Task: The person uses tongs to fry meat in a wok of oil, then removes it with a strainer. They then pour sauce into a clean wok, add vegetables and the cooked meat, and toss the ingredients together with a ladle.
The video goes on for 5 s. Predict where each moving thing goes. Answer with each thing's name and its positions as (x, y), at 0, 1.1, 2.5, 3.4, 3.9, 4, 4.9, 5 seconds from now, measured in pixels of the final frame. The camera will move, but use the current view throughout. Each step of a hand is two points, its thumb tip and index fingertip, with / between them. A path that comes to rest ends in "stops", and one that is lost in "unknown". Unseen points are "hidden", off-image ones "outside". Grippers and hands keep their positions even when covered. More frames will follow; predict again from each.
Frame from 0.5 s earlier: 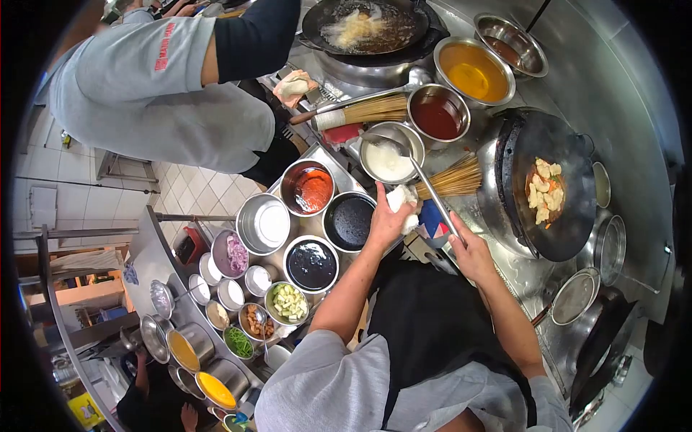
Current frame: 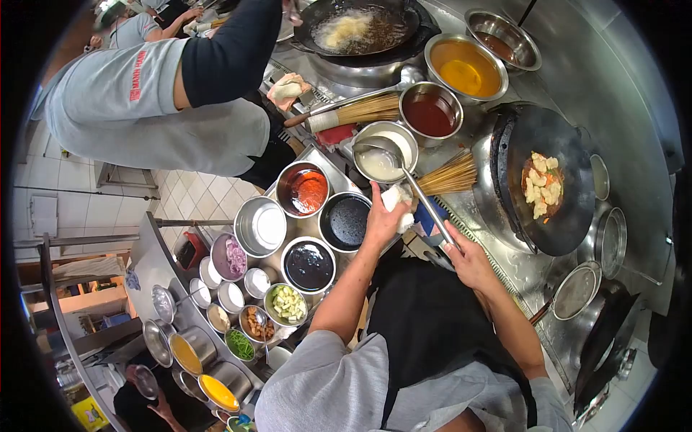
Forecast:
long-handled metal ladle: (416, 188) (431, 191) (581, 223) (608, 234) (559, 269) (560, 260) (569, 251) (566, 265)
folded white cloth: (398, 204) (413, 227) (486, 256) (518, 240) (518, 258) (518, 254) (486, 283) (501, 272)
black wok with chicken and vegetables: (549, 181) (549, 181) (549, 181) (549, 184) (551, 195) (550, 193) (538, 203) (544, 200)
left hand: (407, 203)/(370, 185) (425, 228)/(413, 213) (491, 238)/(491, 238) (533, 222)/(525, 229) (529, 250)/(528, 251) (529, 247)/(527, 249) (501, 274)/(501, 268) (511, 267)/(510, 264)
right hand: (448, 245)/(448, 222) (457, 237)/(450, 220) (568, 260)/(571, 247) (577, 293)/(588, 275) (543, 326)/(559, 305) (543, 316)/(557, 297) (543, 307)/(561, 289) (544, 321)/(562, 302)

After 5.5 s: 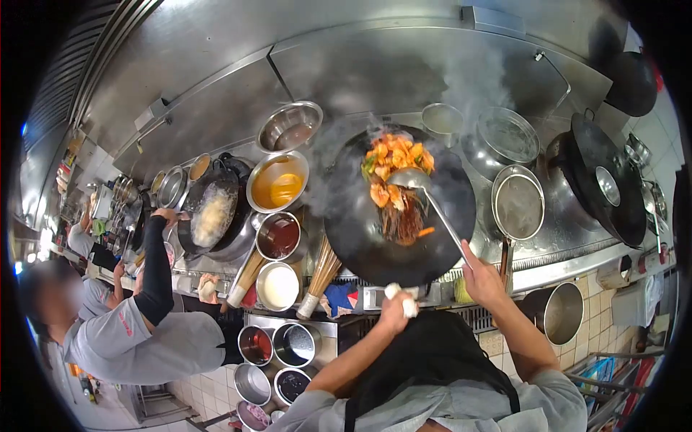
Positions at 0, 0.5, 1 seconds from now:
long-handled metal ladle: (441, 215) (436, 226) (441, 237)
folded white cloth: (404, 302) (401, 270) (403, 259)
black wok with chicken and vegetables: (400, 205) (398, 192) (397, 187)
left hand: (407, 287)/(407, 285) (406, 262)/(404, 262) (406, 251)/(404, 251)
right hand: (467, 269)/(467, 242) (465, 274)/(463, 248) (474, 282)/(469, 255)

